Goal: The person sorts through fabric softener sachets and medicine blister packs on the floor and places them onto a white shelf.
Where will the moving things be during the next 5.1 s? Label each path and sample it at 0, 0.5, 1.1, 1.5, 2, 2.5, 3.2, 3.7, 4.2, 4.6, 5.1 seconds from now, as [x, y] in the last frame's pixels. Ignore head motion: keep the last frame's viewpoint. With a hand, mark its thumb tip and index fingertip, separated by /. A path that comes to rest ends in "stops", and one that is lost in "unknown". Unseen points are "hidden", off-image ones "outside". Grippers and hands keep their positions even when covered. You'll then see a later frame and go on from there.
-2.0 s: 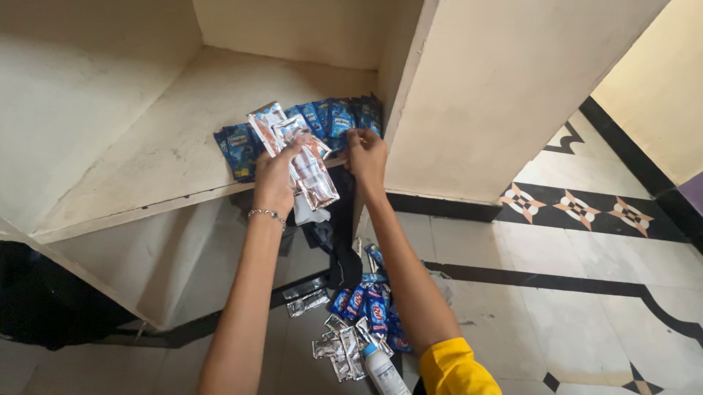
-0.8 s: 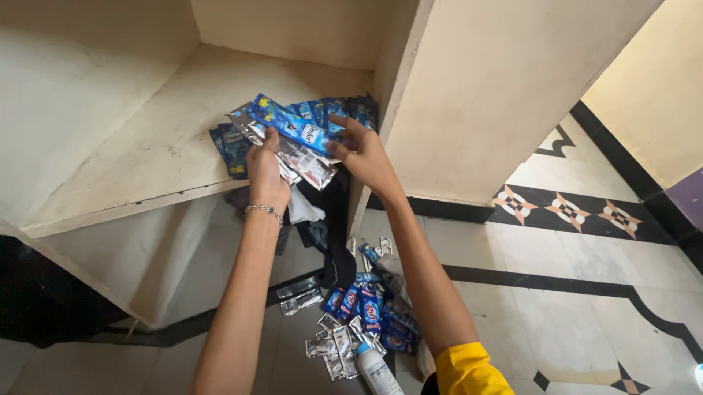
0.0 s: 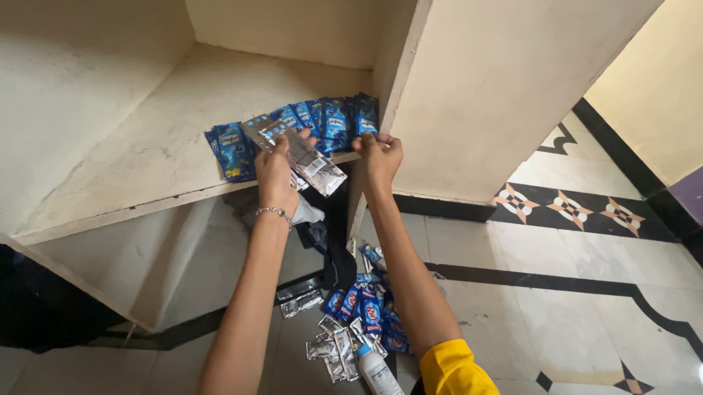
bunch of blue fabric softener sachets: [294, 154] [297, 155] [277, 151] [286, 133] [280, 133] [281, 131] [290, 133] [350, 118] [344, 115] hidden hidden
blue Comfort sachet: hidden hidden [311, 112] [299, 107] [306, 106] [346, 120] [344, 120] hidden hidden hidden hidden
left hand: [281, 133]/[296, 131] [293, 131]/[295, 129] [279, 141]/[284, 134] [289, 137]/[286, 130] [282, 132]/[272, 125] [282, 134]/[278, 130] [291, 139]/[282, 124] [296, 138]/[291, 126] [372, 172]/[380, 168] [391, 246]/[393, 245] [372, 289]/[371, 287]
right hand: [368, 134]/[372, 134] [354, 135]/[345, 134] [322, 139]/[330, 140] [312, 143]/[320, 135] [334, 131]/[327, 119] [364, 125]/[360, 125] [318, 158]/[320, 165] [353, 135]/[356, 132] [400, 133]/[387, 135] [410, 206]/[410, 208] [423, 290]/[418, 280]

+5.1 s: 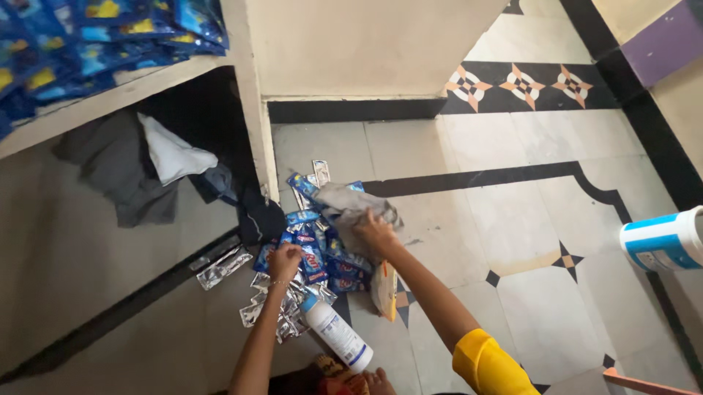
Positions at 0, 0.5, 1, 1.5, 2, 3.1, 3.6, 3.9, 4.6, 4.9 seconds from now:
grey cloth: [358, 213] [399, 206] [391, 226] stops
bunch of blue and silver sachets: hidden [325, 205] [319, 199] [321, 208] [313, 215] [249, 258] [238, 222] [244, 199] [231, 190] [218, 218]
blue Comfort sachet: hidden hidden hidden hidden hidden [302, 205] [309, 186] [363, 133] [478, 121] [417, 136]
left hand: [305, 250]/[303, 247] [309, 269]/[304, 242] [305, 287]/[301, 252] [308, 285]/[303, 248] [313, 282]/[303, 249] [258, 251]/[256, 233] [244, 220]/[246, 206] [250, 189]/[252, 181] [242, 182]/[243, 169] [231, 218]/[246, 179]
right hand: [365, 242]/[358, 229] [364, 211]/[367, 197] [313, 242]/[304, 200] [318, 226]/[312, 216] [320, 227]/[318, 216] [278, 226]/[251, 195] [304, 205]/[284, 187] [352, 158]/[333, 135] [476, 139]/[481, 75] [414, 137]/[454, 41]

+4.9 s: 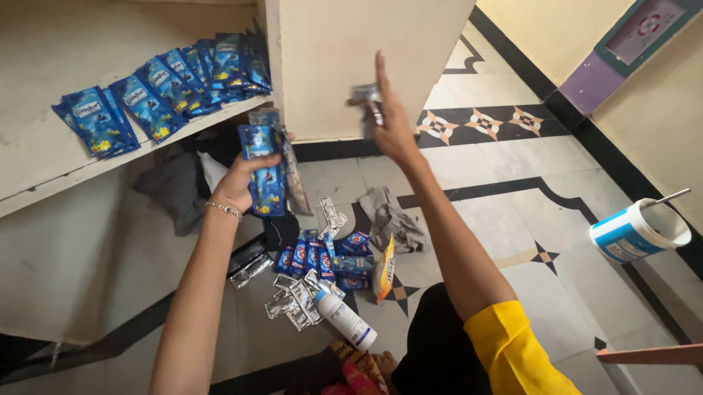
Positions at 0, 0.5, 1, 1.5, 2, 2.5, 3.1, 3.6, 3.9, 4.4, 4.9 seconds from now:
bunch of blue and silver sachets: [270, 167] [291, 170] [281, 164] [265, 155] [230, 152] [266, 161] [238, 144] [186, 134] [101, 135] [95, 128] [141, 133]
blue Comfort sachet: [368, 108] [313, 137] hidden hidden hidden hidden [291, 117] [275, 98] [247, 83] [196, 75] hidden
left hand: [279, 159]/[285, 142] [301, 166]/[303, 153] [290, 154]/[295, 143] [270, 145]/[273, 135] [237, 142]/[237, 131] [273, 148]/[277, 143] [242, 127]/[246, 125] [195, 121]/[196, 110] [85, 110]/[98, 104] [74, 104]/[85, 103] [130, 113]/[138, 100]
right hand: [368, 109]/[374, 61] [305, 140]/[290, 128] [337, 153]/[319, 149] [313, 192]/[310, 199] [420, 111]/[461, 86] [294, 136]/[277, 149] [316, 119]/[298, 138] [289, 112]/[285, 106] [264, 94]/[259, 87] [192, 97]/[196, 88] [186, 60]/[162, 92]

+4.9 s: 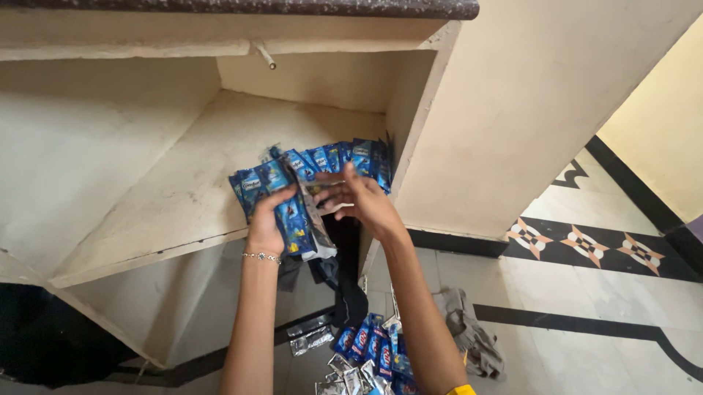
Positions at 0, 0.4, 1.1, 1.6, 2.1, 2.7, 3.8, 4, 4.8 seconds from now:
bunch of blue and silver sachets: [294, 206] [275, 193] [250, 190] [274, 197] [283, 223] [275, 209] [281, 184] [283, 189] [284, 189]
blue Comfort sachet: hidden hidden hidden hidden hidden hidden [306, 173] [311, 150] [304, 166]
left hand: [292, 191]/[299, 182] [269, 174]/[275, 167] [239, 173]/[244, 167] [274, 187]/[272, 179] [288, 215]/[286, 210] [280, 197]/[279, 193] [274, 160]/[266, 165] [276, 166]/[265, 157] [287, 177]/[267, 155]
right hand: [349, 165]/[320, 181] [335, 173]/[333, 169] [301, 205]/[288, 179] [299, 188]/[294, 175] [286, 222]/[300, 209] [305, 230]/[298, 218] [305, 163]/[307, 160] [322, 145]/[324, 141] [298, 183]/[301, 166]

